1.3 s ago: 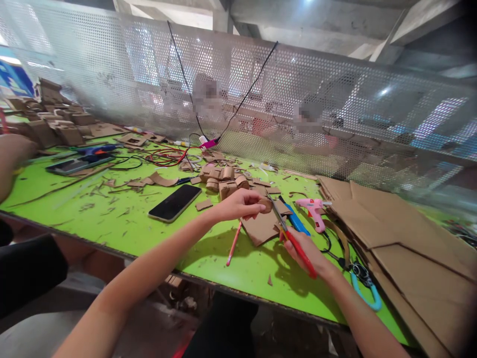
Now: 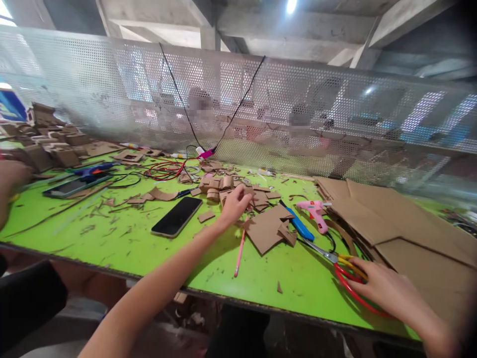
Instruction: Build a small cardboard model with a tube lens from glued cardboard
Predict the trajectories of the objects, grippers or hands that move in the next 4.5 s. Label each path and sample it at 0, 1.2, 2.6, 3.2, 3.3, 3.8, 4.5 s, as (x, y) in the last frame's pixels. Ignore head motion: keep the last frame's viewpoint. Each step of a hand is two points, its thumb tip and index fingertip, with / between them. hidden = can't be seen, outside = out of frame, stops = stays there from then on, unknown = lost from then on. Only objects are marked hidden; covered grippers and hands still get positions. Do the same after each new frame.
red and yellow scissors: (341, 266) (324, 269) stops
small cardboard disc: (248, 193) (250, 187) (269, 208) (279, 219) (283, 223) (281, 223) hidden
curved cardboard strip: (346, 237) (346, 237) (356, 240) (332, 210) (326, 207) (299, 210) (297, 213)
left hand: (253, 194)/(248, 197) (245, 182)/(252, 181) (269, 213)/(271, 201) (282, 229)/(280, 214) (286, 233)/(283, 218) (284, 233)/(279, 219) (270, 231)/(275, 219)
right hand: (342, 272)/(344, 264) (315, 223)/(320, 217) (332, 219)/(336, 225) (307, 227)/(310, 219) (303, 222)/(306, 217) (293, 226)/(295, 220) (294, 223)/(290, 221)

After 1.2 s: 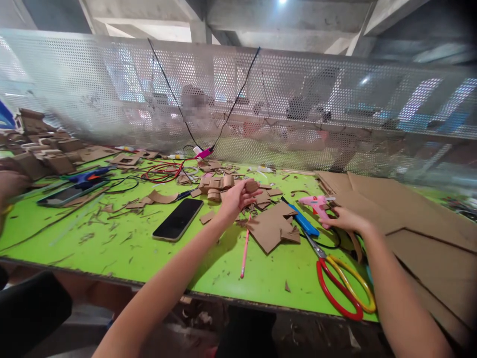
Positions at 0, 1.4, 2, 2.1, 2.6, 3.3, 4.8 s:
red and yellow scissors: (330, 268) (330, 268) (330, 268) (330, 268) (330, 268) (330, 268) (302, 216)
small cardboard disc: (252, 186) (272, 207) (284, 218) (288, 222) (286, 222) hidden (267, 226)
curved cardboard strip: (356, 244) (368, 237) (346, 212) (338, 209) (308, 213) (307, 216) (255, 177)
left hand: (246, 181)/(254, 180) (273, 212)/(274, 199) (288, 228)/(284, 213) (292, 232)/(288, 217) (290, 232)/(284, 218) (275, 230)/(279, 218) (268, 202)/(257, 190)
right hand: (320, 219)/(324, 213) (338, 215)/(341, 221) (314, 225)/(316, 216) (309, 220)/(312, 215) (299, 225)/(301, 218) (300, 222)/(296, 220) (289, 220)/(286, 210)

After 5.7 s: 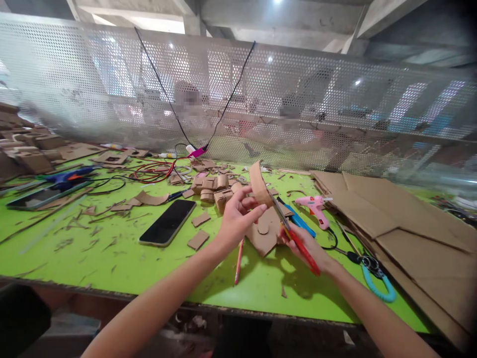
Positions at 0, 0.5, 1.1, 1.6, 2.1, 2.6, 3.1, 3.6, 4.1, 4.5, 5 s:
red and yellow scissors: (290, 233) (291, 236) (290, 237) (292, 237) (290, 238) (293, 238) (293, 231) (293, 232) (301, 220) stops
curved cardboard strip: (259, 185) (256, 185) (255, 197) (258, 187) (256, 186) (260, 189) (259, 188) (255, 192) (269, 198) (250, 212) (247, 221)
left hand: (269, 206)/(260, 191) (268, 206)/(257, 192) (254, 192)/(253, 199) (267, 202)/(255, 205) (268, 205)/(256, 208) (272, 209)/(260, 213) (272, 209)/(259, 211) (269, 217)/(258, 195) (255, 200)/(250, 213) (257, 205)/(250, 216) (260, 213)/(252, 221)
right hand: (282, 241)/(281, 240) (279, 241)/(290, 245) (280, 242)/(291, 246) (282, 244)/(280, 242) (277, 245)/(286, 249) (279, 244)/(283, 245) (287, 237)/(282, 242) (282, 238)/(283, 239) (293, 229)/(304, 217) (297, 224)/(307, 207) (299, 223)/(305, 213)

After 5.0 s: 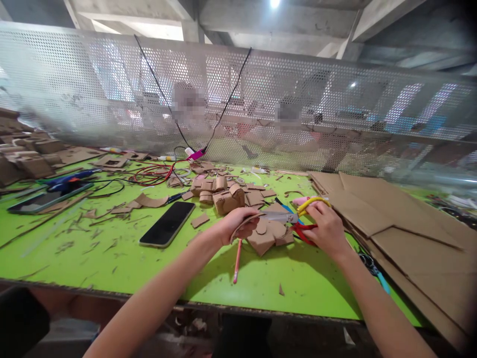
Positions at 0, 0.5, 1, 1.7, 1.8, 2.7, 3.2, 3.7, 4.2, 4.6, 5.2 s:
red and yellow scissors: (298, 219) (300, 219) (319, 210) (339, 262) stops
pink glue gun: (304, 203) (304, 203) (304, 203) (304, 203) (304, 203) (325, 197) (312, 222) (307, 222) (311, 222) (314, 221) (317, 221)
small cardboard disc: (261, 229) (261, 229) (261, 229) (261, 229) (261, 229) (261, 229) (261, 207) (266, 209) (268, 207) (270, 209) (271, 210)
curved cardboard strip: (245, 221) (248, 221) (269, 216) (249, 189) (251, 189) hidden hidden hidden hidden hidden hidden
left hand: (258, 213)/(249, 220) (261, 219)/(250, 225) (257, 216)/(247, 221) (243, 196)/(236, 205) (243, 195)/(236, 205) (261, 238)/(262, 225) (261, 209)/(263, 214) (271, 213)/(272, 210) (268, 210)/(269, 201) (270, 215)/(270, 202) (271, 217)/(271, 204)
right hand: (295, 223)/(302, 212) (301, 218)/(304, 211) (311, 217)/(314, 211) (329, 222)/(338, 225) (316, 217)/(325, 221) (310, 204)/(313, 201) (295, 225)/(295, 222) (290, 225)/(294, 225) (292, 224)/(295, 227) (294, 223)/(303, 233) (295, 226)/(303, 234)

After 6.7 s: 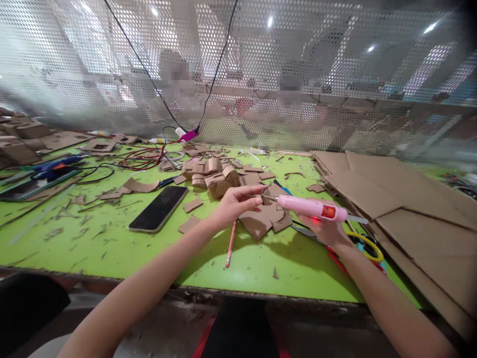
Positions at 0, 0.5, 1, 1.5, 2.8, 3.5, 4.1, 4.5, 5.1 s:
pink glue gun: hidden (313, 210) (312, 211) (312, 211) (313, 209) (314, 207) (312, 204) (330, 180) hidden
small cardboard disc: (265, 195) (265, 193) (263, 192) (262, 190) (260, 189) (261, 188) (262, 190) (263, 191) (246, 173)
left hand: (265, 201)/(268, 187) (264, 199)/(267, 186) (263, 198)/(267, 184) (261, 195)/(265, 182) (259, 193)/(263, 180) (260, 194)/(264, 180) (261, 196)/(265, 182) (260, 197)/(265, 182) (245, 179)/(248, 167)

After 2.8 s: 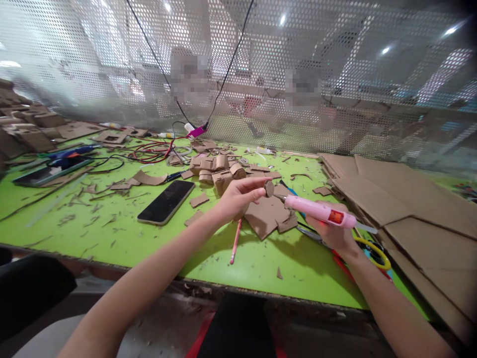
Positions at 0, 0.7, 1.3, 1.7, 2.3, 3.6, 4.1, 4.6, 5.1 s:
pink glue gun: (322, 212) (323, 210) (321, 207) (339, 183) hidden (330, 197) stops
small cardboard disc: (269, 188) (270, 188) (270, 190) (272, 190) (255, 171) (235, 156) (262, 178) (269, 189) (270, 190)
curved cardboard strip: hidden hidden hidden hidden (240, 208) (289, 181) (289, 192) (282, 191) (281, 192)
left hand: (268, 192)/(272, 180) (268, 193)/(273, 180) (269, 196)/(274, 181) (269, 196)/(274, 182) (255, 177)/(257, 166) (231, 158)/(235, 151) (262, 187)/(261, 171) (271, 198)/(268, 181) (271, 200)/(269, 182)
right hand: (303, 211)/(327, 224) (305, 211)/(325, 223) (307, 211)/(323, 221) (325, 191)/(328, 195) unknown

